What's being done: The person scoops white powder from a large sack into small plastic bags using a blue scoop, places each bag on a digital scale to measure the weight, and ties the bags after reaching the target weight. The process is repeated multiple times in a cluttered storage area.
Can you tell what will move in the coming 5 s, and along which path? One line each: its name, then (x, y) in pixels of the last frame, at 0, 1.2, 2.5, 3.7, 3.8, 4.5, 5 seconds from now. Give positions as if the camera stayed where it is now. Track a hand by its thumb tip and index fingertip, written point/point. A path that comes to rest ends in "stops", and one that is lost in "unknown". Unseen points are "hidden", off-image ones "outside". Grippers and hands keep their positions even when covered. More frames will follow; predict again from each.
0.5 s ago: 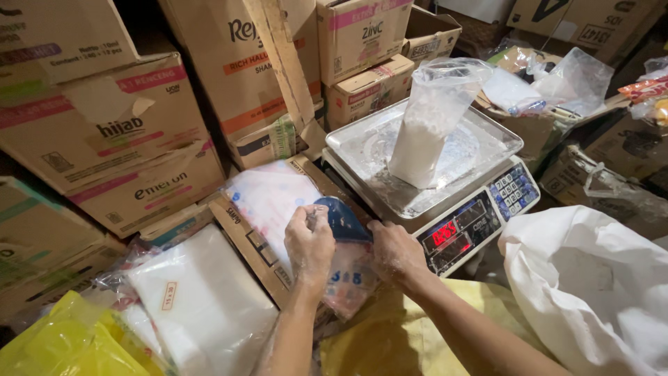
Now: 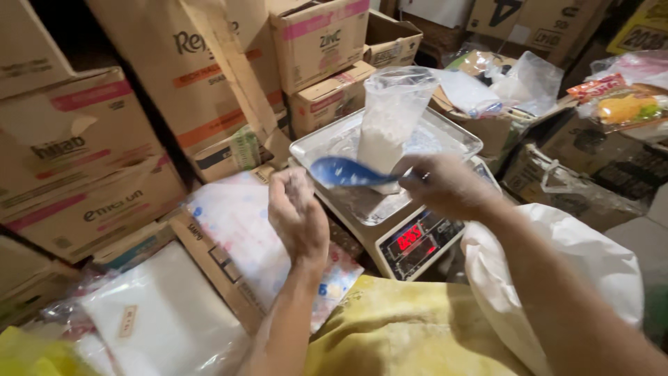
blue plastic scoop: (350, 173) (400, 107) (451, 95) (468, 106) (477, 115) (579, 193) (586, 309)
small clear plastic bag of white powder: (389, 127) (385, 144) (390, 140) (394, 134) (389, 131) stops
left hand: (297, 177)/(304, 180) (353, 89)/(358, 94) (347, 110)/(349, 118) (362, 138)/(381, 149) (382, 140)/(397, 148) (488, 174)/(482, 178) (539, 224)/(532, 216)
right hand: (405, 183)/(397, 184) (441, 103)/(433, 106) (496, 101)/(493, 103) (511, 119)/(509, 131) (516, 128)/(509, 135) (622, 220)/(615, 224) (623, 347)/(608, 325)

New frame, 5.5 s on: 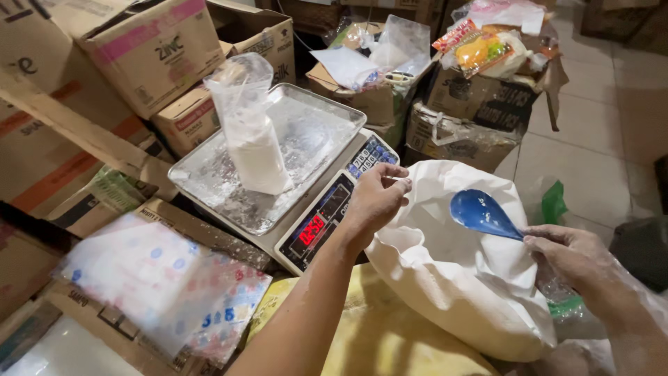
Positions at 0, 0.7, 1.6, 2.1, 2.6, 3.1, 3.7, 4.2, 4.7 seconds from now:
blue plastic scoop: (487, 216) (220, 255) (195, 277) stops
small clear plastic bag of white powder: (249, 127) (249, 127) (249, 127) (252, 131) (241, 107) (237, 120) (250, 136) (251, 142) (245, 147)
left hand: (407, 183)/(404, 177) (184, 209)/(182, 205) (206, 136)/(203, 136) (243, 80)/(242, 80) (181, 28)/(166, 22) (204, 59)/(205, 67) (269, 125)/(233, 87) (239, 95)/(256, 105) (250, 104)/(211, 57)
right hand: (528, 239)/(521, 236) (278, 257)/(273, 258) (284, 90)/(298, 84) (260, 81)/(260, 79) (267, 42)/(255, 37) (238, 134)/(244, 86) (232, 90)/(235, 89) (247, 113)/(244, 77) (245, 113)/(241, 121)

